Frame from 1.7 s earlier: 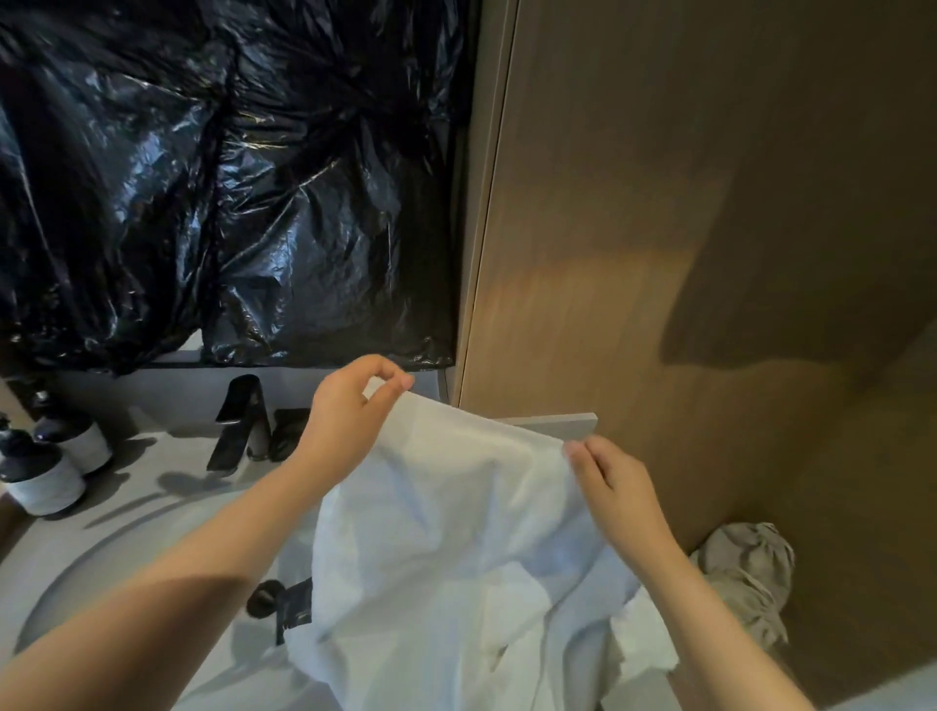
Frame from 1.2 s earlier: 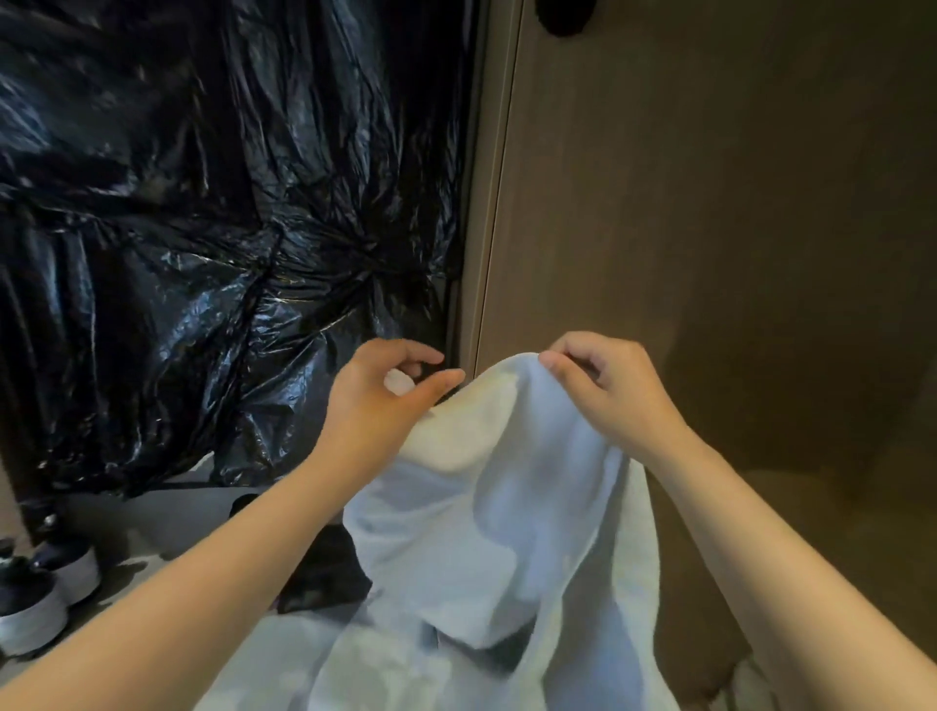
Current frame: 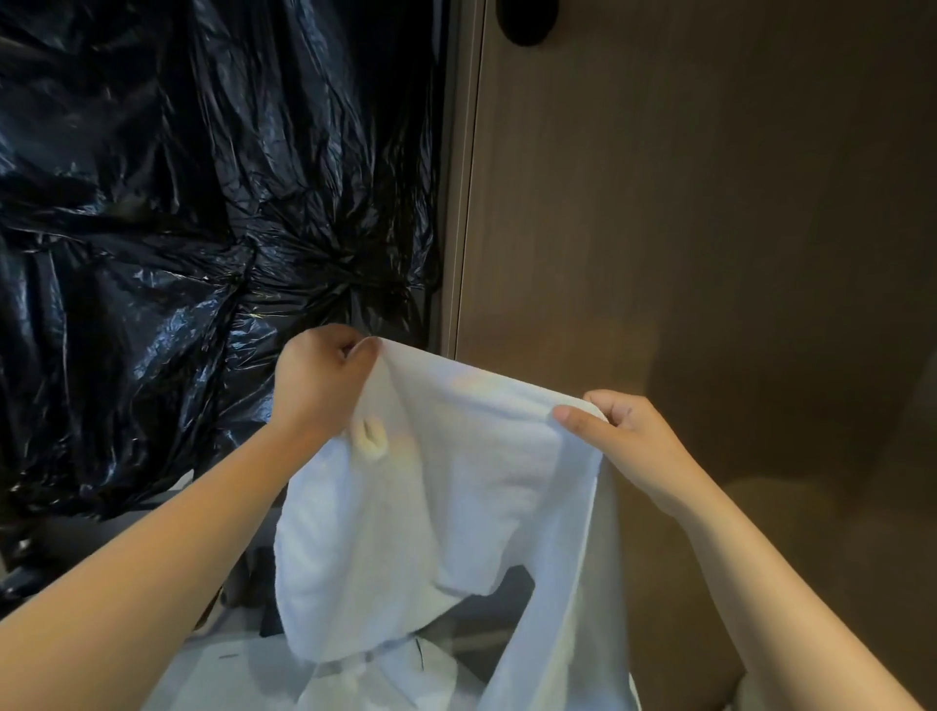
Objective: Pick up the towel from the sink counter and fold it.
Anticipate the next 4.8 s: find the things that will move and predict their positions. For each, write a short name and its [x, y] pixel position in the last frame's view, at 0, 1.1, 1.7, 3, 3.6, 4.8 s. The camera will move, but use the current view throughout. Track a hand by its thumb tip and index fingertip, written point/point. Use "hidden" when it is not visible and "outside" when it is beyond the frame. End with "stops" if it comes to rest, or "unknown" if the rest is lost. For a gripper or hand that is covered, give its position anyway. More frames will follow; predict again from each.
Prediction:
plain white hand towel: [454, 506] [463, 574] [388, 598] [439, 563] outside outside
left hand: [366, 339]/[358, 372] [470, 402]/[469, 408] [422, 376]/[423, 380] [410, 362]/[412, 373] [438, 607]/[420, 598] [461, 619]/[473, 611]
right hand: [552, 405]/[582, 446] [519, 445]/[527, 466] [479, 558]/[478, 541] [572, 470]/[557, 497] [577, 635]/[568, 650] [495, 625]/[494, 633]

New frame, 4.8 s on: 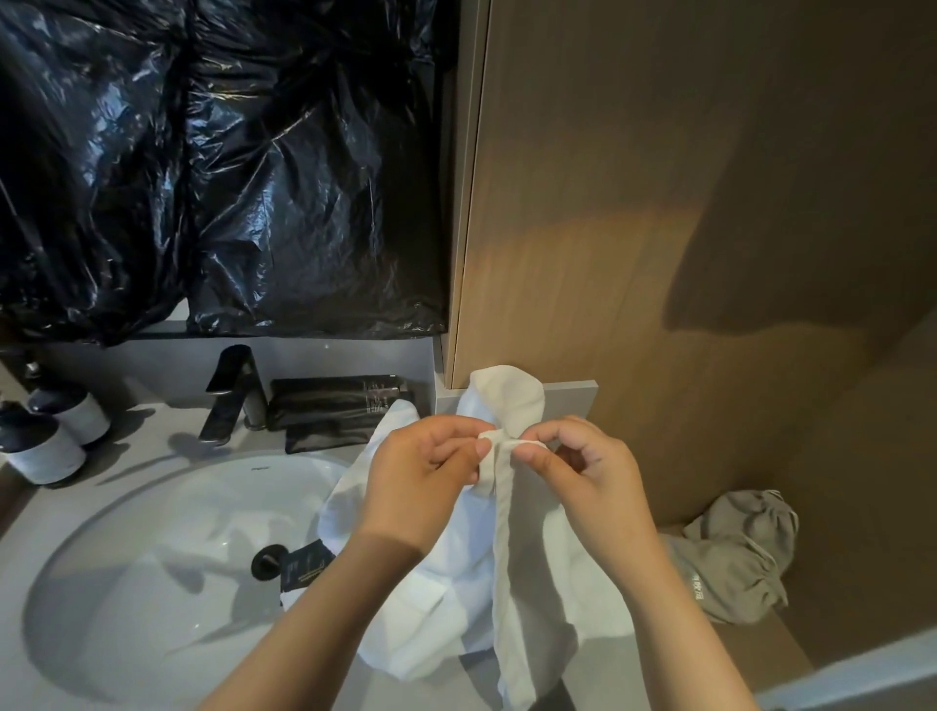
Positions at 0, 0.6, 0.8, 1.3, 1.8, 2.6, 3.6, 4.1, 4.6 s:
plain white hand towel: [490, 542] [483, 540] [480, 540] [459, 515] [438, 489] [515, 255] [501, 451] [482, 482] [492, 485]
left hand: [481, 439]/[493, 431] [466, 446]/[483, 435] [474, 450]/[481, 434] [402, 373]/[419, 357] [327, 323]/[343, 312] [294, 80]/[308, 62] [490, 344]/[496, 322] [482, 441]/[471, 419] [493, 444]/[486, 452]
right hand: [516, 445]/[515, 452] [494, 433]/[494, 443] [487, 434]/[489, 443] [515, 447]/[529, 479] [590, 483]/[634, 506] [749, 104]/[755, 108] [545, 359]/[537, 326] [525, 402]/[516, 410] [524, 387]/[517, 395]

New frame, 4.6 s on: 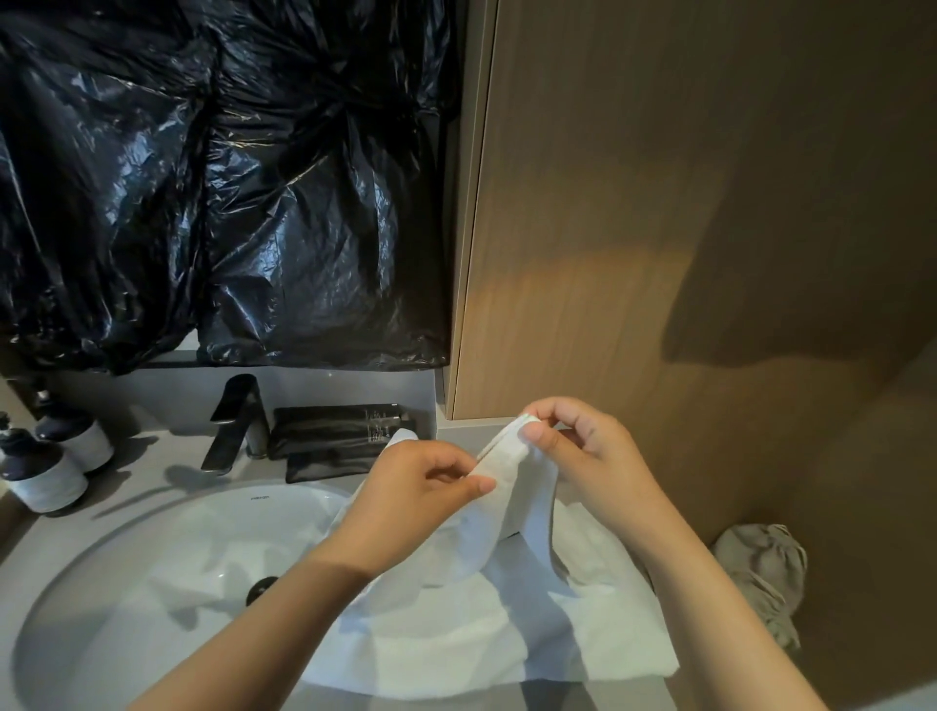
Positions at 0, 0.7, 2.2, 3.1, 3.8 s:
plain white hand towel: [490, 520] [540, 424] [553, 311] [508, 460] [494, 535]
left hand: [492, 479]/[485, 486] [437, 419]/[416, 448] [393, 122]/[374, 96] [491, 363]/[486, 369] [473, 489]/[478, 489]
right hand: [522, 422]/[515, 431] [635, 252]/[625, 254] [835, 138]/[819, 154] [643, 398]/[646, 386] [527, 479]/[517, 482]

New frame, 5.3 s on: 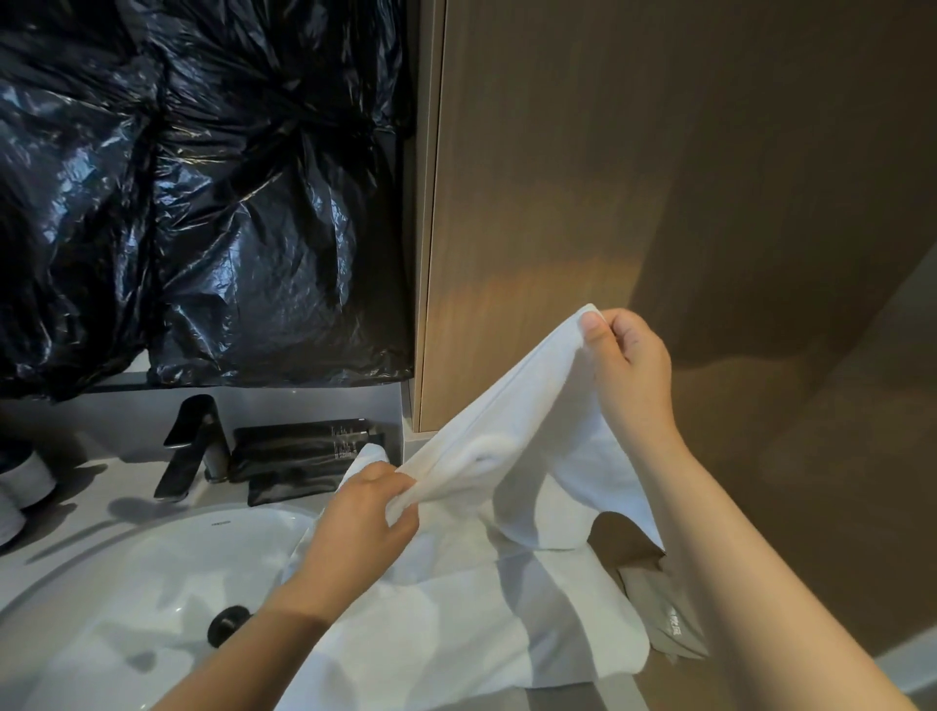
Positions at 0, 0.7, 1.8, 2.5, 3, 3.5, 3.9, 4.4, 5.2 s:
plain white hand towel: [542, 447] [524, 476] [508, 464] [511, 456] [522, 366] [527, 322] [514, 392] [500, 514] [474, 547]
left hand: [411, 502]/[419, 491] [371, 542]/[380, 528] [347, 474]/[324, 455] [348, 468]/[342, 466] [325, 239]/[321, 240] [309, 113]/[304, 131] [310, 144]/[310, 157] [364, 348]/[361, 356] [446, 427]/[448, 432]
right hand: [590, 314]/[589, 349] [628, 349]/[617, 376] [638, 340]/[627, 363] [634, 327]/[623, 353] [698, 207]/[678, 236] [765, 131]/[744, 176] [768, 192]/[758, 239] [663, 389]/[657, 410] [523, 430]/[522, 443]

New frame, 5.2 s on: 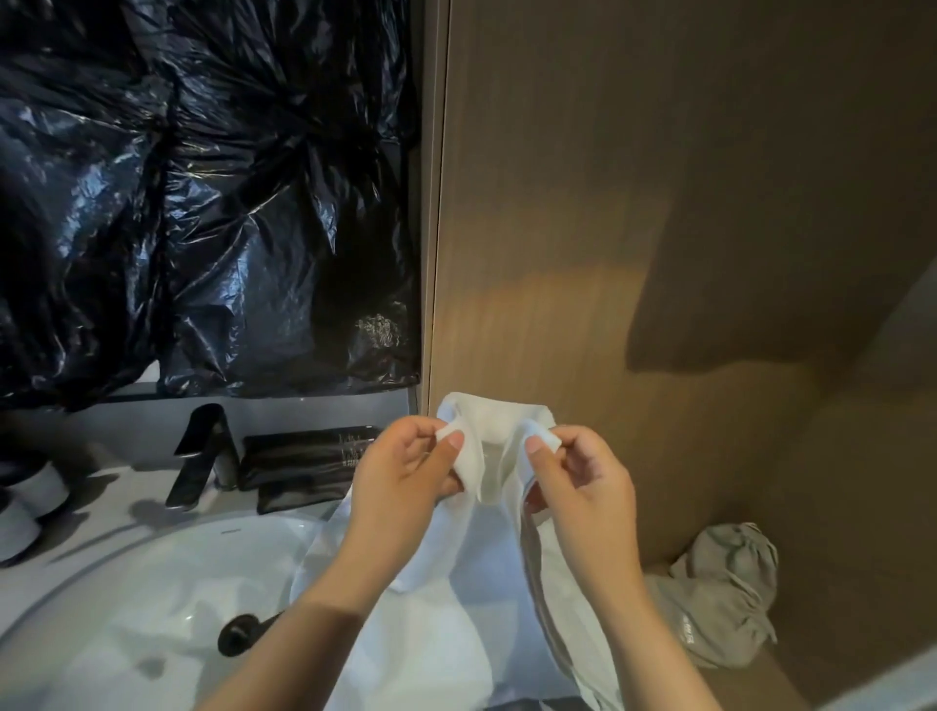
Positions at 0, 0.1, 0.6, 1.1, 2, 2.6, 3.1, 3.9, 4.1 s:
plain white hand towel: [483, 557] [473, 563] [478, 573] [480, 576] [452, 539] [451, 517] [447, 509] [475, 510] [496, 479]
left hand: [454, 436]/[455, 442] [456, 448]/[461, 449] [461, 478]/[468, 468] [462, 501]/[469, 478] [395, 426]/[398, 393] [426, 394]/[427, 362] [404, 382]/[402, 352] [414, 379]/[412, 348] [414, 347]/[414, 315]
right hand: [531, 439]/[530, 452] [514, 450]/[512, 459] [491, 481]/[480, 460] [487, 481]/[487, 479] [524, 517]/[540, 511] [525, 480]/[514, 498] [551, 447]/[546, 451] [561, 420]/[576, 405] [579, 356]/[613, 381]

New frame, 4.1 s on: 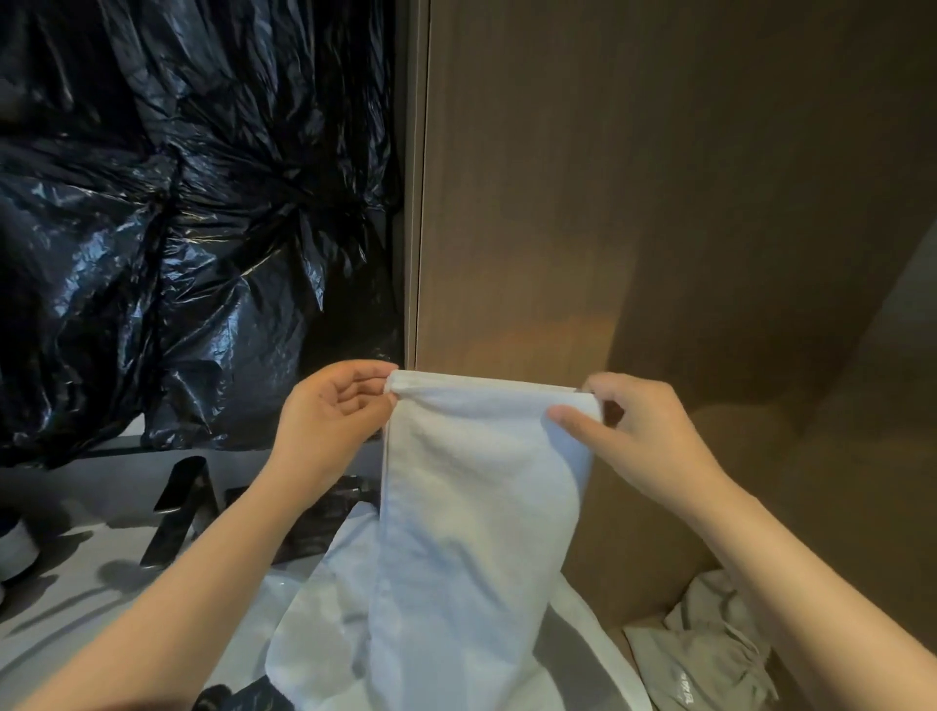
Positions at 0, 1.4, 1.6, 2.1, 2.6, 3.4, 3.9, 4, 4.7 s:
plain white hand towel: [471, 528] [474, 494] [454, 512] [459, 541] [481, 526] [418, 699] [471, 706] [486, 710] [466, 708]
left hand: [394, 399]/[395, 369] [467, 367]/[470, 325] [475, 382]/[481, 339] [457, 403]/[458, 359] [431, 481]/[432, 485] [397, 631]/[378, 649] [482, 608]/[470, 609] [491, 618]/[488, 615] [363, 671]/[360, 635]
right hand: [547, 407]/[581, 430] [566, 402]/[570, 369] [517, 395]/[513, 376] [484, 391]/[491, 408] [526, 359]/[521, 374] [523, 579]/[534, 618] [603, 608]/[608, 649] [619, 608]/[618, 644] [489, 624]/[482, 614]

